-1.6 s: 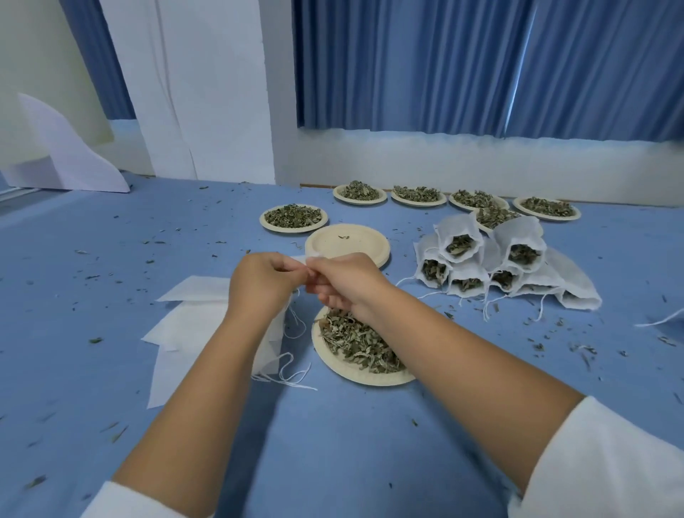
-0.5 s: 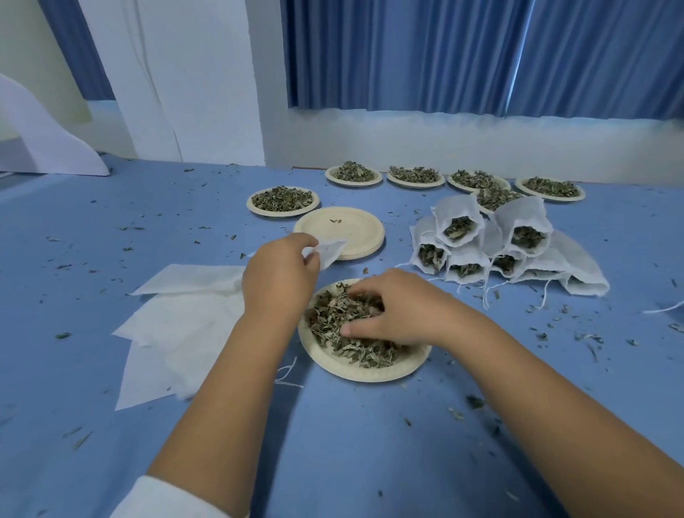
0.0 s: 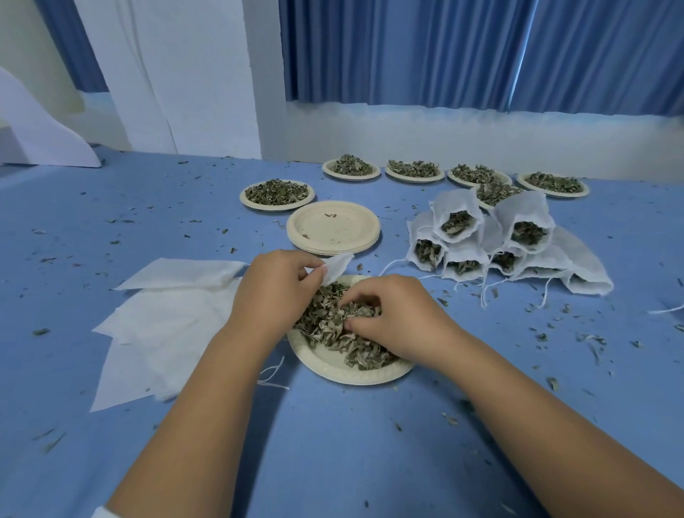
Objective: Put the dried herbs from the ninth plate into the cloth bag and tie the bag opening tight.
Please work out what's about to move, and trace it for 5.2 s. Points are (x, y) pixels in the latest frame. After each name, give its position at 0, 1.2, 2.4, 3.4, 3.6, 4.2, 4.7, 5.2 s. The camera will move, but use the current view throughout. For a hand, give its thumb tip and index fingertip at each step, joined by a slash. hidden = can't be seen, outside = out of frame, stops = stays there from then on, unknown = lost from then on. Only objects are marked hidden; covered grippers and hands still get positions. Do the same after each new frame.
white cloth drawstring bag: (333, 267) (292, 244) (356, 260) (358, 256) (295, 262) (284, 256) (279, 258) (301, 263)
dried green herbs: (340, 323) (366, 322) (356, 312) (361, 309) (366, 313) (365, 320) stops
left hand: (321, 262)/(324, 258) (355, 275)/(356, 278) (349, 258)/(350, 267) (349, 256)/(356, 262) (357, 266)/(361, 273) (357, 263)/(365, 269) (350, 254)/(360, 260) (361, 265)/(372, 269)
right hand: (341, 319)/(334, 302) (355, 287)/(349, 277) (353, 270)/(349, 266) (365, 276)/(360, 266) (363, 281)/(362, 277) (356, 273)/(357, 273) (352, 269)/(365, 263) (355, 275)/(361, 277)

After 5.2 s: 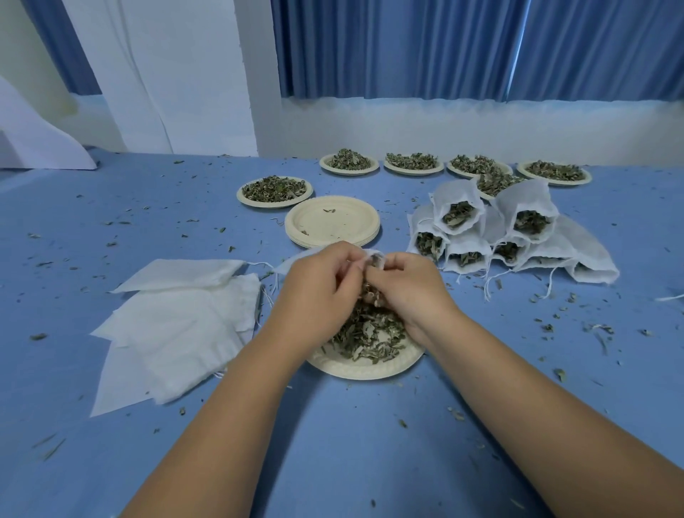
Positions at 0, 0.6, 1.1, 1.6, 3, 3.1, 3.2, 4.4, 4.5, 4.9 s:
white cloth drawstring bag: (299, 260) (356, 258) (272, 256) (317, 249) (335, 267) (335, 268) (335, 268) (266, 261) (353, 254) (364, 256)
dried green herbs: (370, 315) (360, 316) (362, 329) (327, 311) (360, 280) (360, 279) (360, 284) (361, 288) (359, 288) (364, 300)
left hand: (361, 260)/(373, 264) (340, 250)/(344, 252) (339, 252)/(356, 253) (290, 231)/(303, 228) (332, 246)/(347, 250) (332, 247)/(345, 249) (333, 248)/(347, 250) (338, 247)/(352, 241) (340, 247)/(353, 245) (353, 254)/(365, 257)
right hand: (355, 270)/(361, 273) (354, 272)/(360, 271) (350, 269)/(338, 274) (302, 328)/(305, 288) (349, 255)/(357, 245) (348, 260)/(357, 253) (347, 267)/(355, 260) (349, 263)/(344, 252) (348, 265)/(344, 262) (354, 265)/(353, 266)

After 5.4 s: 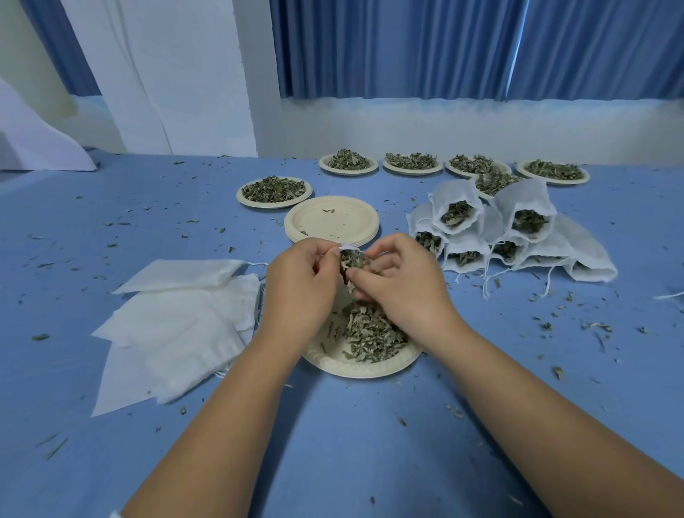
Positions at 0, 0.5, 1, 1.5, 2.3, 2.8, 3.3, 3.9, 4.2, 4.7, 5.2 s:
white cloth drawstring bag: (351, 257) (348, 259) (350, 257) (354, 260) (352, 262) (368, 271) (359, 267) (324, 249) (329, 251) (318, 250) (335, 271)
dried green herbs: (356, 269) (373, 330) (373, 330) (373, 330) (373, 330) (373, 330) (373, 330) (373, 330) (361, 326) (360, 267) (352, 259)
left hand: (334, 245)/(345, 251) (336, 241)/(350, 243) (339, 243)/(352, 248) (339, 239)/(354, 240) (334, 237)/(348, 240) (364, 254)/(380, 260) (348, 247)/(363, 252) (302, 224)/(316, 227) (309, 229)/(323, 229) (297, 223)/(312, 222) (329, 239)/(343, 241)
right hand: (348, 272)/(366, 256) (350, 267)/(352, 260) (347, 268)/(351, 271) (346, 261)/(347, 257) (353, 258)/(350, 259) (360, 265)/(354, 270) (340, 274)/(346, 261) (358, 259)/(357, 264) (340, 331)/(343, 300) (351, 269)/(353, 258) (346, 257)/(346, 251)

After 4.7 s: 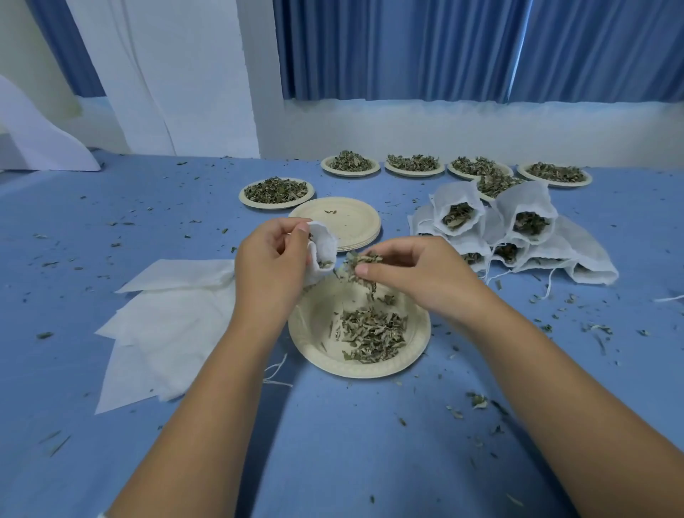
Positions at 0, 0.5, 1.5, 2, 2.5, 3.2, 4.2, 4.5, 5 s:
white cloth drawstring bag: (320, 251) (337, 271) (358, 269) (370, 272) (358, 270) (340, 260) (276, 268) stops
dried green herbs: (361, 268) (354, 260) (370, 332) (370, 332) (370, 332) (364, 322) (363, 286) (358, 286) (368, 285)
left hand: (299, 224)/(314, 223) (331, 240)/(345, 242) (350, 245)/(367, 253) (361, 251)/(376, 258) (344, 245)/(360, 252) (319, 235)/(334, 236) (352, 256)/(359, 267) (349, 250)/(357, 259) (359, 250)/(366, 258)
right hand: (352, 270)/(354, 258) (347, 258)/(348, 251) (356, 269)/(361, 265) (356, 271)/(351, 277) (342, 277)/(344, 273) (350, 325)/(339, 312) (366, 271)/(349, 276) (358, 267)/(366, 263) (355, 262)/(345, 267)

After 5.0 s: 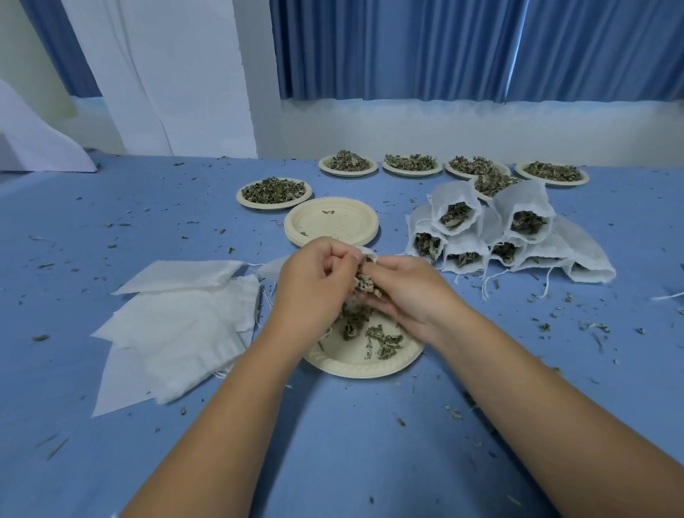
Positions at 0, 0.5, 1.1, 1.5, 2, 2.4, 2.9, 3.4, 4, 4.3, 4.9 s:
white cloth drawstring bag: (273, 269) (356, 262) (351, 269) (359, 270) (339, 257) (339, 257) (342, 259) (343, 260) (322, 250) (342, 268) (276, 268)
dried green herbs: (366, 285) (358, 275) (368, 331) (368, 331) (368, 331) (368, 331) (356, 345) (333, 346) (362, 315) (364, 264) (369, 279)
left hand: (356, 251)/(363, 259) (342, 246)/(348, 256) (345, 246)/(352, 254) (350, 247)/(358, 256) (318, 233)/(327, 241) (318, 232)/(326, 241) (322, 234)/(330, 243) (324, 236)/(330, 245) (298, 226)/(308, 232) (331, 241)/(337, 251) (358, 259)/(366, 268)
right hand: (353, 263)/(342, 267) (356, 264)/(355, 267) (354, 265)/(359, 260) (347, 268)/(345, 268) (372, 284)/(343, 277) (391, 300)/(350, 314) (367, 356)/(340, 318) (329, 359)/(308, 342) (350, 325)/(344, 320) (353, 265)/(346, 255) (361, 288)/(352, 297)

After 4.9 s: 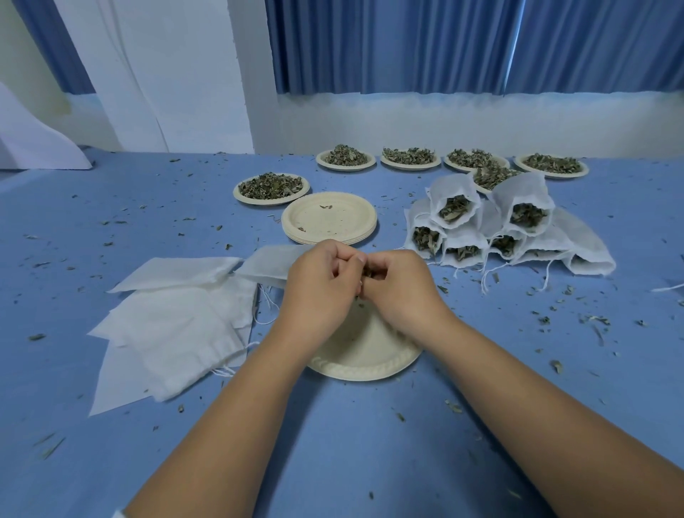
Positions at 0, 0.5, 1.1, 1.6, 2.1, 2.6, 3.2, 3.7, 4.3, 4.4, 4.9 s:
white cloth drawstring bag: (273, 264) (272, 268) (272, 260) (356, 258) (354, 256) (372, 258) (355, 252) (333, 254) (350, 250) (347, 247) (355, 250)
dried green herbs: (367, 273) (362, 268) (364, 279) (360, 254) (356, 250) (355, 250) (353, 249) (351, 250) (348, 251) (344, 247) (350, 248)
left hand: (356, 254)/(364, 263) (352, 251)/(359, 260) (358, 255)/(363, 262) (351, 240)/(360, 245) (347, 238)/(353, 239) (361, 247)/(365, 256) (334, 226)/(339, 235) (327, 251)/(318, 254) (338, 239)/(336, 238) (330, 236)/(333, 234) (339, 228)/(349, 233)
right hand: (359, 283)/(350, 292) (365, 268)/(353, 260) (354, 270)/(340, 265) (357, 258)/(361, 250) (353, 258)/(362, 260) (361, 266)/(359, 277) (358, 240)/(365, 256) (341, 251)/(348, 263) (386, 312)/(366, 326) (382, 311)/(366, 319) (363, 246)/(381, 251)

